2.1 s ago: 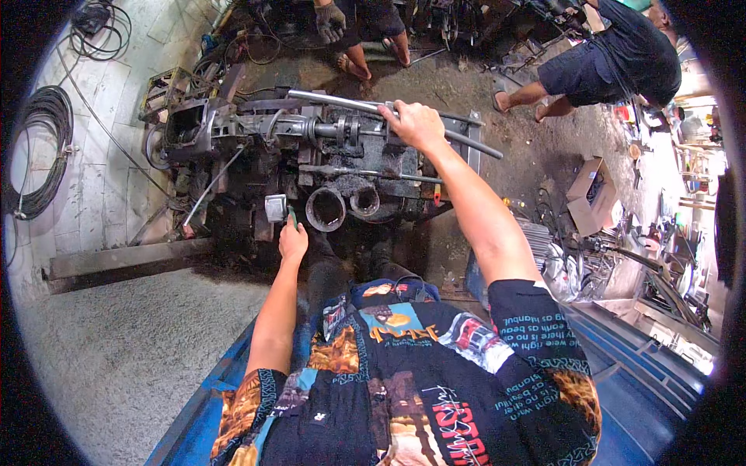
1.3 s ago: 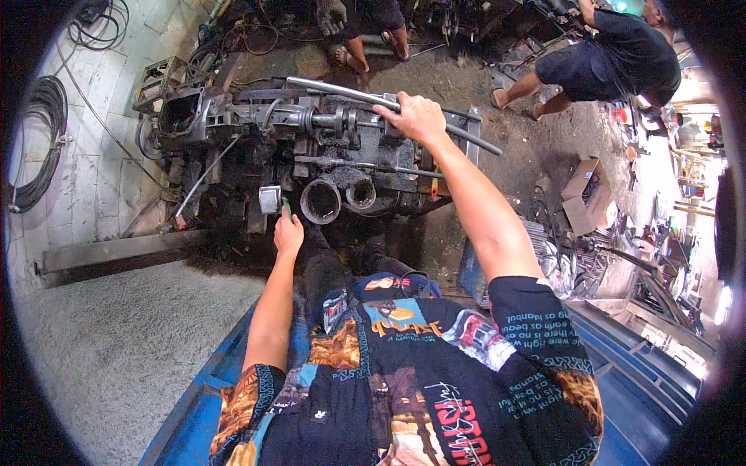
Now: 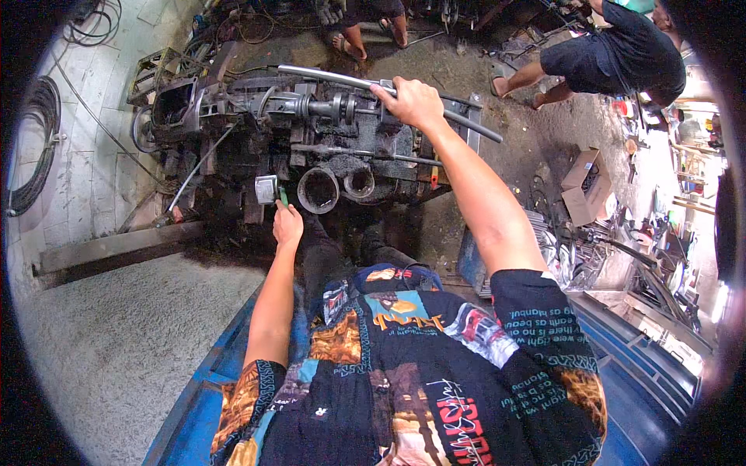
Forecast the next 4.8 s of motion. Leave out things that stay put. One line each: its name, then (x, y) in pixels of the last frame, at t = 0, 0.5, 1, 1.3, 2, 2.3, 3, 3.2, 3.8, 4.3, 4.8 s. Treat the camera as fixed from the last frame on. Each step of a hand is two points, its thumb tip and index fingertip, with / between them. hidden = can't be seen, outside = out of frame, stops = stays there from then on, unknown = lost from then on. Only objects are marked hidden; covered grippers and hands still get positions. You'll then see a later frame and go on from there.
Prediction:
thin metal gear lever: (198, 167) (198, 167) (198, 167) (198, 167) (198, 167) (198, 167) (225, 167) (234, 168) (191, 159) (174, 151) (185, 139)
dirty grey rag: hidden hidden hidden hidden hidden hidden (166, 158) (166, 158) (166, 162) (129, 122) (142, 114)
round metal handwheel: (142, 129) (142, 129) (142, 129) (142, 129) (142, 129) (142, 129) (142, 129) (142, 129) (142, 129) (144, 133) (158, 127)
left hand: (290, 205)/(277, 201) (292, 205)/(279, 202) (292, 205)/(279, 202) (296, 216)/(292, 222) (281, 224)/(268, 224) (226, 212)/(219, 213) (202, 176)/(191, 159) (204, 182)/(196, 160) (183, 174)/(179, 164) (144, 124)/(135, 123) (155, 115)/(149, 122)
right hand: (373, 90)/(399, 93) (373, 89)/(400, 92) (372, 88)/(399, 93) (374, 92)/(401, 95) (378, 88)/(403, 87) (339, 104)/(347, 92) (234, 150)/(246, 153) (244, 156)/(259, 155) (210, 156)/(224, 156) (185, 136)/(195, 139) (196, 127)/(196, 133)

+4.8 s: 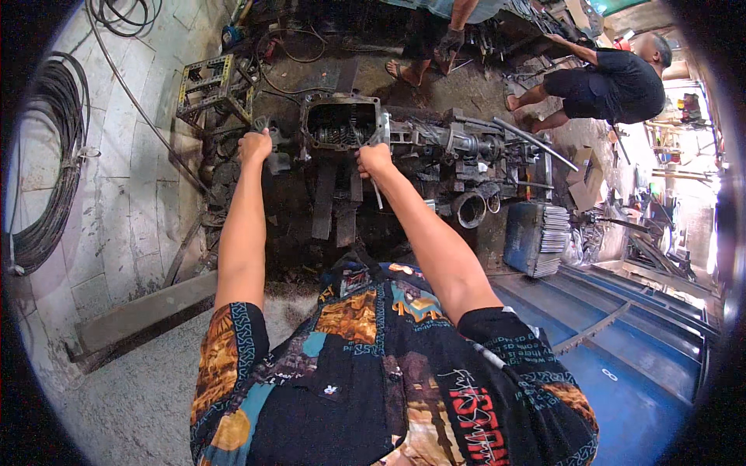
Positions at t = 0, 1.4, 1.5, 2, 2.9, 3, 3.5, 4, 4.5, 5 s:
thin metal gear lever: (367, 163) (420, 121) (424, 123) (450, 178) (461, 190) (461, 192) (450, 198) (455, 197) stops
dirty grey rag: (260, 126) (263, 129) (265, 129) (263, 133) (326, 186) (327, 181) (329, 182) (331, 181) hidden hidden
round metal handwheel: (261, 144) (264, 147) (267, 147) (262, 147) (276, 145) stops
left hand: (266, 129)/(246, 138) (273, 135)/(253, 145) (272, 135)/(253, 143) (270, 137)/(248, 144) (331, 191)/(312, 182) (328, 189)/(312, 179) (335, 197)/(318, 177) (339, 198)/(325, 177) (390, 199)/(380, 181) (440, 218)/(431, 214)
right hand: (361, 151)/(359, 157) (413, 130)/(413, 128) (413, 130)/(415, 129) (449, 184)/(445, 171) (446, 180)/(445, 174) (446, 183)/(445, 176) (436, 179)/(437, 170) (432, 171)/(433, 179) (497, 153)/(504, 144) (532, 148)/(536, 134)

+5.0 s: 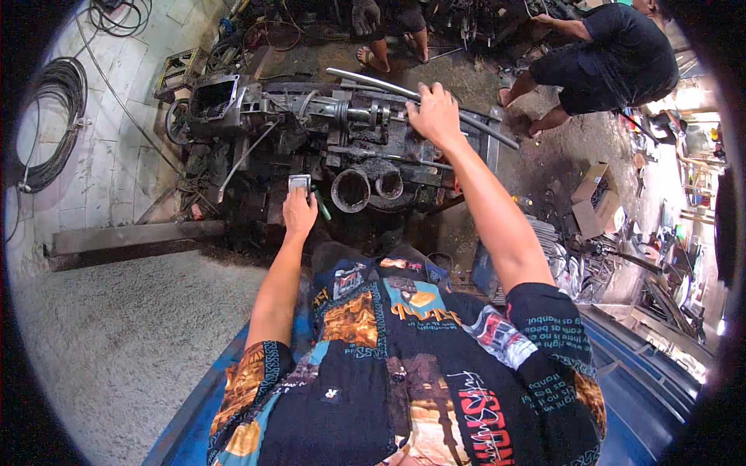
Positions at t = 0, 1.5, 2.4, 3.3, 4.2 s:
green switch lever: (323, 209) (311, 192) stops
right hand: (412, 103)/(423, 85) (421, 110)/(430, 100) (421, 106)/(431, 102) (421, 111)/(433, 102) (450, 82)/(443, 99)

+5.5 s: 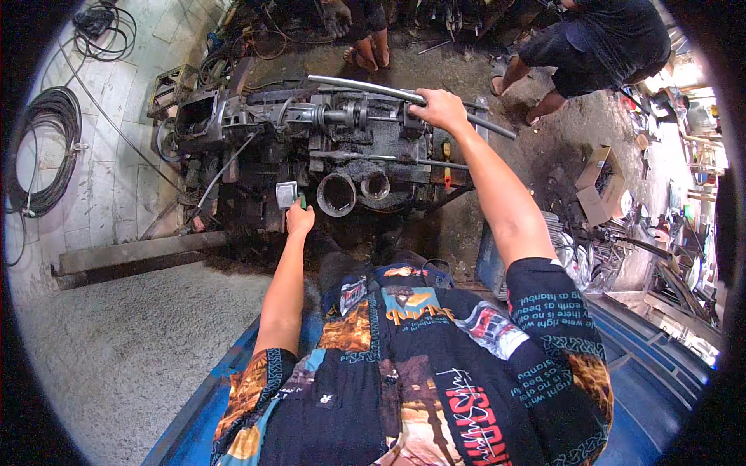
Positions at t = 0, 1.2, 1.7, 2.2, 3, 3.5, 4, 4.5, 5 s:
long thick steel bar handle: (416, 99) (420, 100) (421, 100) (422, 100) (425, 101) (425, 101) (438, 101) (433, 99) (446, 105)
left hand: (309, 207)/(300, 198) (309, 207)/(299, 197) (309, 207)/(300, 197) (310, 206)/(300, 197) (310, 206)/(300, 197) (309, 203)/(300, 199) (308, 209)/(306, 211) (320, 222)/(315, 224) (307, 212)/(302, 209)
right hand: (412, 110)/(418, 94) (415, 111)/(421, 95) (417, 111)/(423, 97) (419, 111)/(426, 97) (422, 111)/(429, 97) (425, 112)/(433, 98) (436, 114)/(445, 99) (436, 112)/(445, 98) (442, 114)/(451, 101)

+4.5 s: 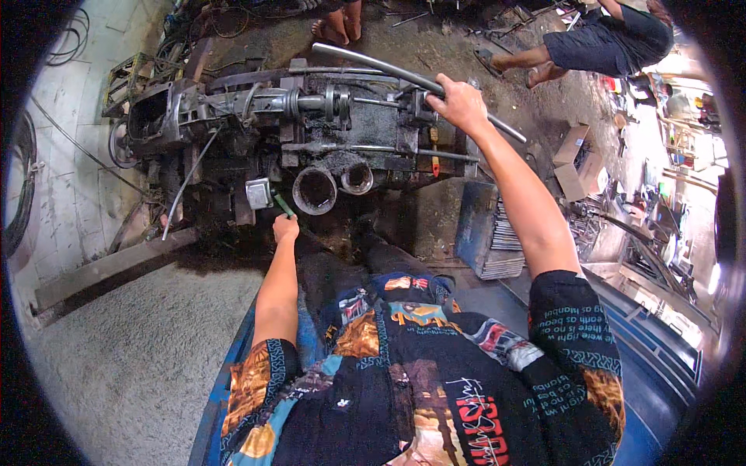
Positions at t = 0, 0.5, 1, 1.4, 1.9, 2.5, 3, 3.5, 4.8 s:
long thick steel bar handle: (425, 83) (434, 89) (435, 82) (431, 90) (429, 98) (427, 95) (412, 90) (418, 94) (419, 88)
left hand: (295, 216)/(291, 218) (283, 212)/(277, 209) (368, 69)/(379, 39) (368, 71)/(362, 66) (368, 68)/(354, 67) (364, 65)/(347, 68) (365, 140)/(352, 144) (438, 182)/(420, 182) (294, 213)/(283, 196)
right hand: (429, 98)/(438, 82) (435, 100)/(444, 85) (490, 125)/(497, 123) (498, 132)/(504, 131) (498, 132)/(502, 132) (496, 127)/(497, 123) (482, 62)/(480, 57) (445, 35)/(442, 18) (434, 99)/(426, 84)

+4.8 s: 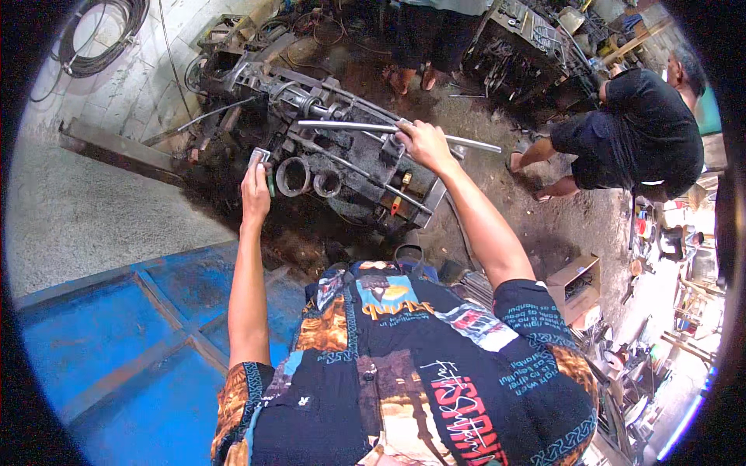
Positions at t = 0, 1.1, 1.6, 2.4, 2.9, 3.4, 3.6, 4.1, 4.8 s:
short straight steel rod: hidden hidden (455, 198) (373, 193) (363, 183) (371, 176) (369, 197) (367, 163) (355, 145)
left hand: (258, 166)/(261, 155) (293, 202)/(290, 192) (337, 151)/(336, 129) (363, 105)/(368, 79) (287, 129)/(285, 111) (285, 139)/(284, 122) (290, 138)/(290, 123) (275, 81)/(303, 74) (270, 58)/(332, 60)
right hand: (399, 137)/(401, 125) (411, 163)/(409, 156) (442, 191)/(443, 189) (373, 200)/(378, 202) (361, 183)/(367, 185) (367, 183)/(375, 182) (370, 194)/(375, 195) (361, 179)/(373, 172) (355, 160)/(357, 153)

